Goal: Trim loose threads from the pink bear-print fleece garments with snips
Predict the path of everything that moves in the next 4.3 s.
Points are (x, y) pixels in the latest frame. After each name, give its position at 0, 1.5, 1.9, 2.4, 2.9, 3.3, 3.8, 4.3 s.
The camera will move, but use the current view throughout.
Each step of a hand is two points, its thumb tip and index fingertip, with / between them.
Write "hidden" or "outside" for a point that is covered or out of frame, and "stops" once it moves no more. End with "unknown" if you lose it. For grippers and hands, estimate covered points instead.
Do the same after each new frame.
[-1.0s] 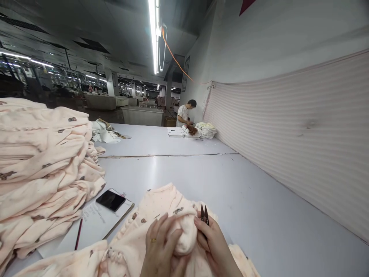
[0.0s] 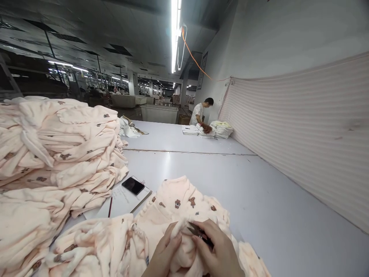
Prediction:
black thread snips: (200, 235) (209, 253) (193, 237) (178, 240) (182, 236) (183, 239) (200, 202) (231, 221)
pink bear-print fleece garment: (183, 227) (188, 228) (182, 233) (177, 234) (175, 236) (176, 237) (183, 230) (204, 227)
left hand: (182, 231)/(190, 223) (174, 202)/(173, 194) (166, 233)/(174, 229) (164, 226)/(169, 229) (165, 229)/(171, 231) (165, 231)/(171, 232) (184, 266)/(183, 271) (202, 234)/(204, 222)
right hand: (196, 234)/(191, 224) (196, 243)/(195, 244) (188, 237)/(187, 233) (180, 240)/(175, 230) (181, 235)/(175, 234) (179, 238)/(174, 237) (195, 204)/(196, 200) (220, 216)/(219, 216)

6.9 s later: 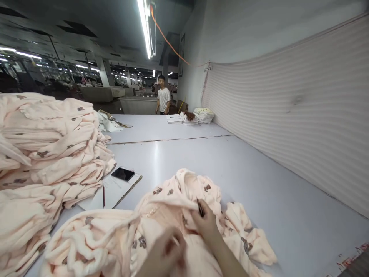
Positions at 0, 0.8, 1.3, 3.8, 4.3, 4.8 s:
black thread snips: (200, 208) (208, 194) (207, 204) (212, 196) (226, 204) (214, 183)
pink bear-print fleece garment: (179, 219) (190, 206) (191, 207) (183, 214) (198, 204) (195, 196)
left hand: (180, 232)/(180, 229) (192, 203)/(194, 198) (193, 212)/(199, 204) (193, 247)/(193, 241) (199, 203)/(202, 202) (204, 201)/(197, 185)
right hand: (193, 209)/(191, 208) (200, 194)/(199, 194) (203, 204)/(201, 207) (206, 198)/(205, 196) (216, 199)/(216, 205) (205, 181)/(204, 183)

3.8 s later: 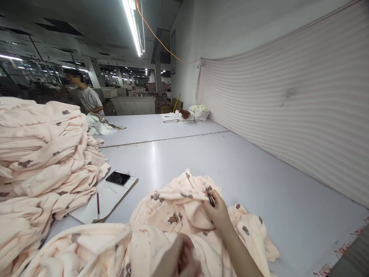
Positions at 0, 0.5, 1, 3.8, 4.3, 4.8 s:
black thread snips: (210, 198) (225, 205) (211, 184) (187, 245) (180, 215) (181, 219)
pink bear-print fleece garment: (182, 219) (196, 207) (192, 199) (161, 238) (164, 232) (162, 239)
left hand: (192, 256)/(193, 248) (198, 205)/(200, 204) (202, 204)/(194, 187) (161, 254)/(162, 229) (175, 247)/(172, 230) (161, 234)/(164, 230)
right hand: (205, 200)/(203, 197) (214, 201)/(215, 206) (203, 182)/(202, 184) (178, 249)/(174, 232) (180, 219)/(175, 213) (177, 222)/(174, 217)

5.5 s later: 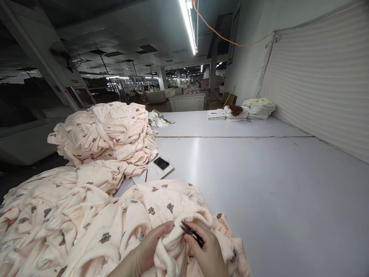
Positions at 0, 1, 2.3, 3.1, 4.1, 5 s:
black thread snips: (193, 234) (200, 228) (187, 232) (179, 226) (185, 228) (203, 189)
pink bear-print fleece garment: (170, 235) (173, 234) (172, 220) (169, 220) (171, 224) (173, 209)
left hand: (173, 229)/(179, 226) (175, 237)/(177, 229) (173, 206)/(169, 201) (168, 211)/(172, 210) (174, 216)/(175, 209) unknown
right hand: (187, 233)/(185, 223) (194, 227)/(191, 220) (182, 230)/(178, 227) (181, 227)/(177, 220) (184, 229)/(180, 220) (202, 186)/(202, 191)

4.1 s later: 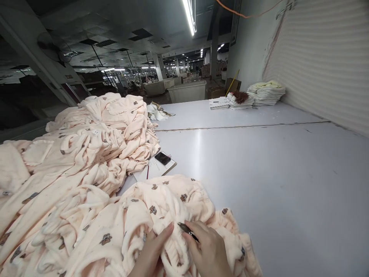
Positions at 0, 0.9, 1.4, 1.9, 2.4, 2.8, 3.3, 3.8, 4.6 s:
black thread snips: (189, 232) (207, 186) (204, 197) (200, 191) (198, 206) (198, 199) (189, 206) (187, 208) (194, 204)
pink bear-print fleece garment: (172, 229) (176, 208) (182, 198) (184, 202) (179, 200) (177, 204) (172, 207) (168, 211) (171, 209)
right hand: (187, 234)/(183, 224) (206, 183)/(206, 187) (198, 195)/(196, 190) (199, 193)/(198, 193) (195, 206)/(193, 202) (192, 204)/(187, 193) (187, 210)/(182, 200) (184, 209)/(180, 205) (190, 205)/(188, 202)

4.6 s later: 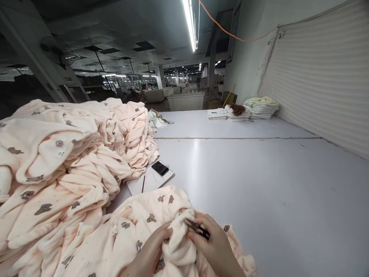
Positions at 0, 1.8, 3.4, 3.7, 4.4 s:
black thread snips: (198, 229) (197, 212) outside outside (287, 253)
pink bear-print fleece garment: (172, 235) (168, 232) (239, 273) (239, 269) (239, 263)
left hand: (175, 231)/(184, 226) (155, 215)/(162, 208) (224, 267)/(225, 260) unknown
right hand: (194, 229)/(191, 225) (194, 214)/(192, 217) outside unknown

